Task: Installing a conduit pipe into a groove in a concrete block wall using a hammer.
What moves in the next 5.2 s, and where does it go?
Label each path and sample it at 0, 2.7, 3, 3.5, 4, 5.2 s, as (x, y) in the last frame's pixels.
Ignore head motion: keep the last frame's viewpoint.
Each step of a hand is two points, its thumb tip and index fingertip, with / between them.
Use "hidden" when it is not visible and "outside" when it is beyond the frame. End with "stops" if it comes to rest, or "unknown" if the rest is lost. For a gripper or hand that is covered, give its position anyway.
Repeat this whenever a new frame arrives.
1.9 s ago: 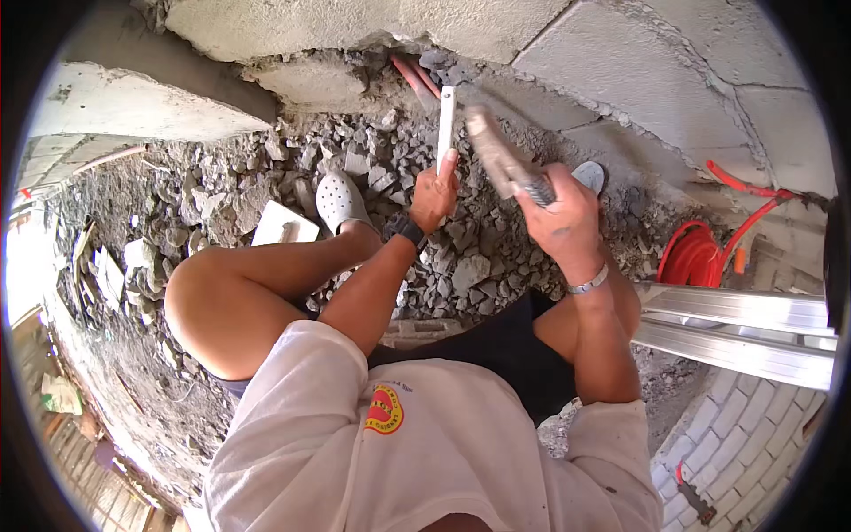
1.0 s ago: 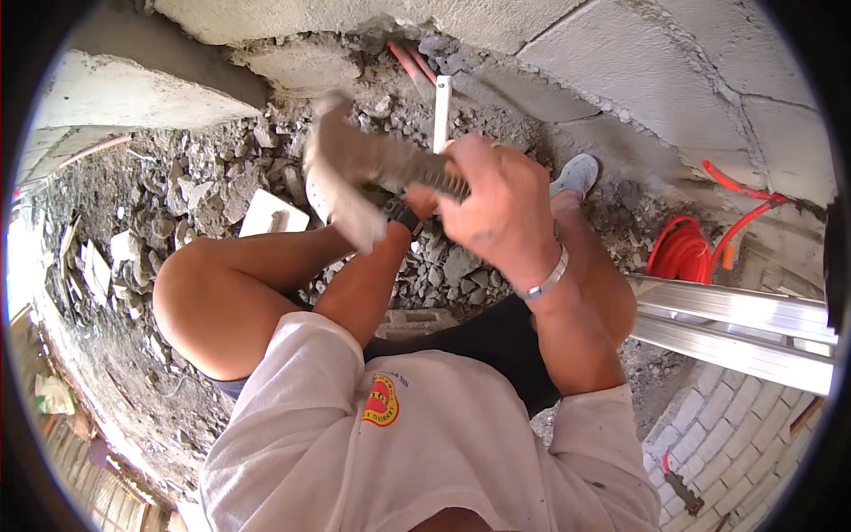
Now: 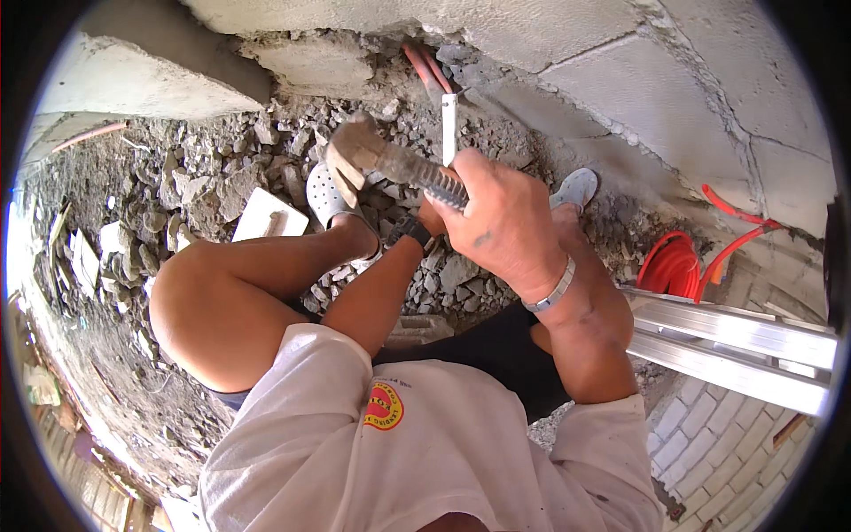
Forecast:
claw hammer: (403, 165) (345, 147) (519, 132) (463, 198) (494, 143) (473, 141)
white-handled chisel tool: (449, 137) (455, 93) (475, 139) (453, 134) (455, 144) (455, 92)
left hand: (471, 170)/(464, 181) (458, 140)/(467, 148) (480, 175)/(475, 186) (466, 160)/(459, 176) (466, 176)/(461, 185) (453, 184)/(455, 171)
right hand: (437, 192)/(460, 177) (409, 164)/(414, 142) (521, 156)/(532, 146) (466, 217)/(483, 200) (501, 162)/(513, 157) (481, 136)/(496, 129)

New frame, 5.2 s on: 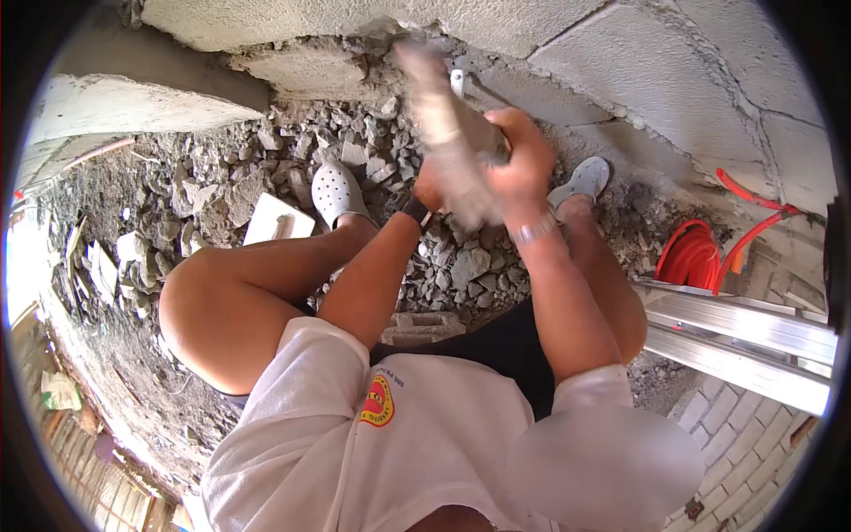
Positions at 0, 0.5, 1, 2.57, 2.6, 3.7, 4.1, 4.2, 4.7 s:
claw hammer: (465, 136) (489, 120) (584, 198) (581, 192) (582, 194) (556, 197) (555, 212) stops
white-handled chisel tool: (456, 88) (455, 131) (464, 169) (419, 116) (422, 117) (422, 240) (406, 254) (414, 251) (423, 245)
left hand: (459, 180)/(460, 167) (464, 173)/(463, 171) (470, 195)/(450, 215) (412, 140)/(377, 137) (418, 140)/(384, 138) (416, 281)/(393, 255) (386, 274)/(373, 259) (395, 272)/(380, 254) (392, 258)/(384, 253)
right hand: (473, 130)/(488, 121) (495, 139)/(504, 130) (587, 221)/(602, 220) (593, 221)/(607, 216) (592, 222)/(606, 218) (566, 225)/(582, 218) (566, 238)/(584, 232) (565, 238)/(583, 232) (565, 233)/(580, 222)

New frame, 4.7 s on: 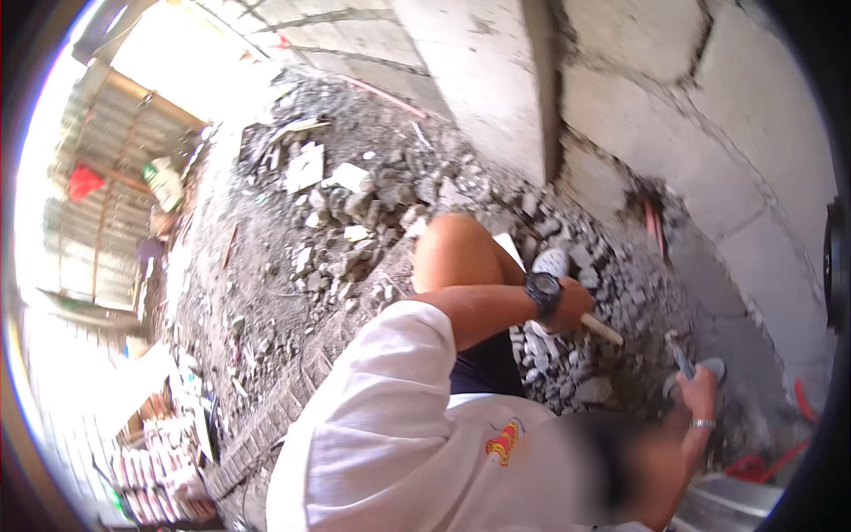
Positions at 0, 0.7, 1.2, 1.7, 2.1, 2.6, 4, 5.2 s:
claw hammer: (682, 360) (671, 351) (671, 354) (724, 320) (740, 334) (760, 357) (757, 350) (742, 340)
white-handled chisel tool: (597, 327) (586, 318) (586, 317) (635, 274) (593, 297) (597, 303) (596, 300) (654, 240)
left hand: (572, 322)/(568, 317) (569, 321)/(567, 308) (569, 322)/(567, 310) (609, 297)/(602, 286) (575, 311)/(573, 295) (568, 315)/(575, 306) (571, 316)/(571, 301) (641, 257)/(619, 252)
right hand: (681, 378)/(694, 376) (671, 368)/(683, 370) (671, 371)/(683, 371) (717, 338)/(714, 355) (722, 339)/(718, 354) (744, 347)/(736, 361) (740, 346)/(734, 360) (723, 341)/(721, 358)

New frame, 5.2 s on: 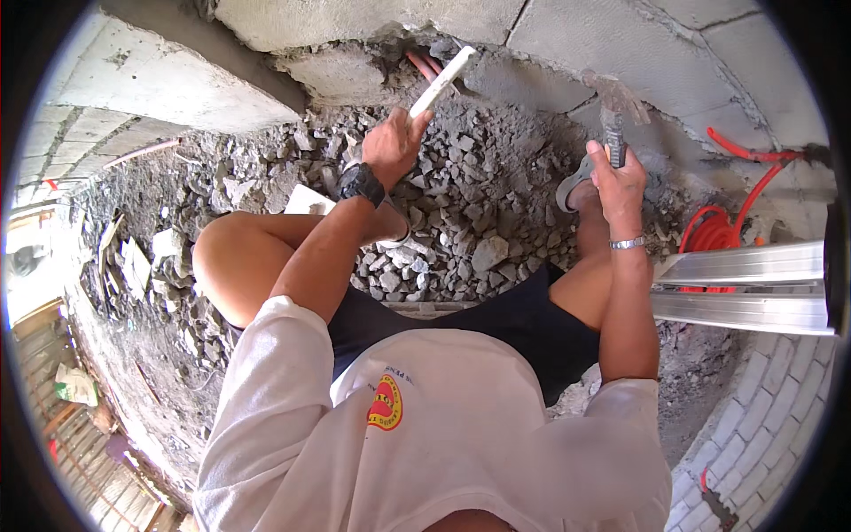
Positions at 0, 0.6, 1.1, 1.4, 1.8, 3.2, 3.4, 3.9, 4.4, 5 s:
claw hammer: (613, 129) (600, 130) (572, 115) (505, 106) (504, 110) (491, 100) (466, 124) (494, 164) (554, 136) (429, 127)
white-handled chisel tool: (435, 89) (442, 95) (443, 96) (447, 95) (449, 103) (431, 93) (432, 101) (442, 97) (430, 96) (419, 88)
left hand: (429, 116)/(406, 127) (438, 121)/(417, 136) (439, 120)/(421, 139) (443, 124)/(425, 140) (449, 125)/(428, 140) (432, 116)/(432, 143) (436, 118)/(439, 144) (444, 120)/(436, 143) (435, 116)/(437, 142) (428, 132)/(429, 144)
right hand: (589, 142)/(598, 158) (531, 123)/(540, 128) (500, 105)/(506, 103) (486, 120)/(499, 125) (491, 117)/(506, 128) (470, 128)/(490, 125) (454, 135)/(463, 113) (447, 115)/(465, 108) (478, 102)/(493, 101) (418, 156)/(442, 151)

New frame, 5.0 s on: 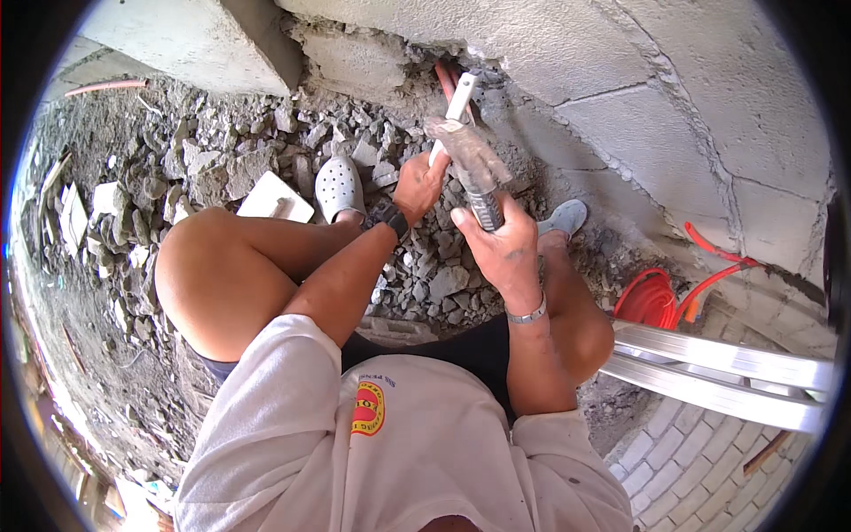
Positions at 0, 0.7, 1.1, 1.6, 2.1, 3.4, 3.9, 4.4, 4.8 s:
claw hammer: (479, 184) (459, 127) (354, 155) (355, 150) (334, 224) (354, 103) (312, 110) (350, 90) (514, 124)
white-handled chisel tool: (453, 112) (458, 114) (463, 99) (468, 91) (470, 109) (471, 80) (459, 82) (473, 70) (460, 122)
left hand: (448, 163)/(440, 171) (451, 164)/(444, 175) (467, 145)/(459, 160) (468, 143)/(457, 177) (471, 146)/(463, 177) (471, 147)/(464, 179) (466, 153)/(458, 174) (467, 151)/(453, 180) (477, 152)/(459, 179)
right hand: (459, 212)/(482, 213) (465, 149)/(486, 141) (438, 149)/(454, 137) (430, 143)/(447, 129) (427, 158)/(441, 149) (400, 134)/(411, 122) (378, 137)/(379, 119) (406, 121)/(412, 104) (535, 161)/(544, 156)

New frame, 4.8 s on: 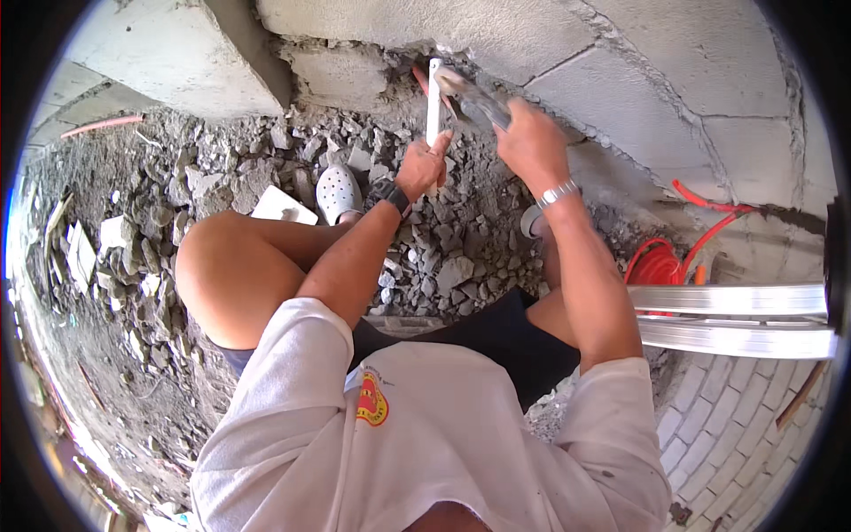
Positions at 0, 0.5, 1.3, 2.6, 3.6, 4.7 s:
claw hammer: (481, 104) (623, 176) (595, 149) (600, 154) (579, 156) (503, 166)
white-handled chisel tool: (433, 113) (430, 114) (457, 121) (412, 112) (425, 104) (440, 107)
left hand: (454, 138)/(441, 166) (445, 138)/(438, 151) (482, 128)/(480, 149) (435, 124)/(423, 140) (424, 122)/(416, 153) (441, 125)/(421, 146)
right hand: (507, 134)/(514, 128) (593, 192)/(591, 206) (583, 167)/(569, 176) (599, 164)/(573, 177) (563, 166)/(559, 166) (487, 188)/(506, 195)

